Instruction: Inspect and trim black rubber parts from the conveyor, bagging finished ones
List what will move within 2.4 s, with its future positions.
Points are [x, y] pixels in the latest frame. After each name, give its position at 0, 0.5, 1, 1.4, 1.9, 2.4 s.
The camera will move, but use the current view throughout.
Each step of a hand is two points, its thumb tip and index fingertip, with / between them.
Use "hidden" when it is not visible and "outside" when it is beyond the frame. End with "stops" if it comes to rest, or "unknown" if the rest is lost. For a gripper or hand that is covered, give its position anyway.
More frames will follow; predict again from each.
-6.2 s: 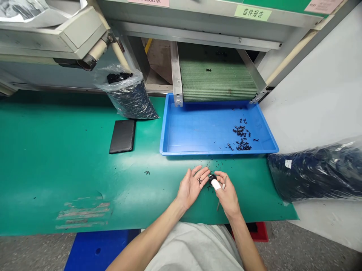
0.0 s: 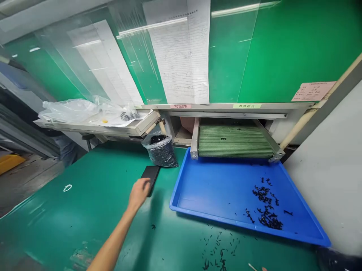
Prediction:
black notebook: [150, 179] [150, 193] [149, 212] outside hidden hidden

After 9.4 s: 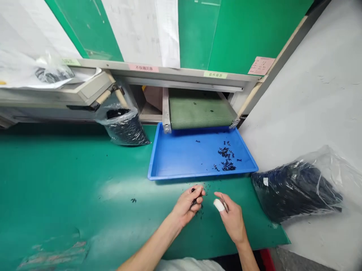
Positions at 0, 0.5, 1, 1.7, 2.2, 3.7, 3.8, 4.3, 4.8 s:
thin metal trimming tool: [225, 205] [207, 209] [215, 204] [210, 213] [204, 225] [210, 209] [207, 210] [201, 213] [198, 221]
handful of black rubber rings: [195, 199] [189, 212] [196, 210] [197, 209] [192, 220] [191, 213] [191, 213] [190, 213] [190, 209]
left hand: [202, 189]/[202, 189] [194, 199]/[199, 204] [196, 206]/[199, 206] [193, 207]/[194, 216] [192, 211]/[188, 222] [189, 197]/[195, 202] [189, 197]/[196, 202] [189, 198]/[198, 200] [189, 197]/[195, 199]
right hand: [218, 202]/[214, 195] [203, 206]/[200, 211] [208, 201]/[206, 196] [204, 210]/[200, 204] [198, 226]/[193, 219] [204, 205]/[199, 202] [202, 206]/[196, 203] [205, 215]/[194, 208] [199, 220]/[191, 212]

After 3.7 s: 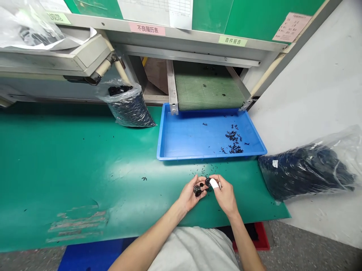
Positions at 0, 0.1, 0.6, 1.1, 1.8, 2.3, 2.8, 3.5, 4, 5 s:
thin metal trimming tool: [219, 185] [217, 185] [210, 189] [208, 194] [219, 194] [219, 196] [218, 185] [209, 190] [205, 196] hidden
handful of black rubber rings: [201, 188] [201, 188] [200, 188] [199, 185] [206, 191] [206, 196] [209, 189] [197, 183] [198, 182] [200, 181]
left hand: [198, 174]/[204, 179] [198, 174]/[205, 179] [198, 175]/[207, 177] [198, 174]/[204, 176] [207, 181]/[206, 186] [210, 190]/[206, 197] [209, 180]/[209, 190] [193, 170]/[200, 175] [205, 179]/[205, 184] [200, 171]/[201, 173]
right hand: [214, 181]/[208, 179] [212, 182]/[206, 180] [214, 190]/[203, 184] [209, 194]/[200, 187] [213, 190]/[210, 190] [214, 196]/[211, 197] [214, 183]/[211, 179] [209, 189]/[204, 186] [210, 196]/[201, 196] [212, 191]/[205, 187]

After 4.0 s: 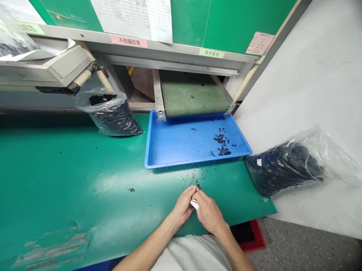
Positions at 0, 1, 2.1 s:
handful of black rubber rings: [189, 188] [190, 186] [202, 195]
left hand: [196, 184]/[196, 189] [190, 176]/[192, 178] unknown
right hand: [201, 201]/[193, 202] [202, 195]/[196, 192] [209, 193]/[204, 188]

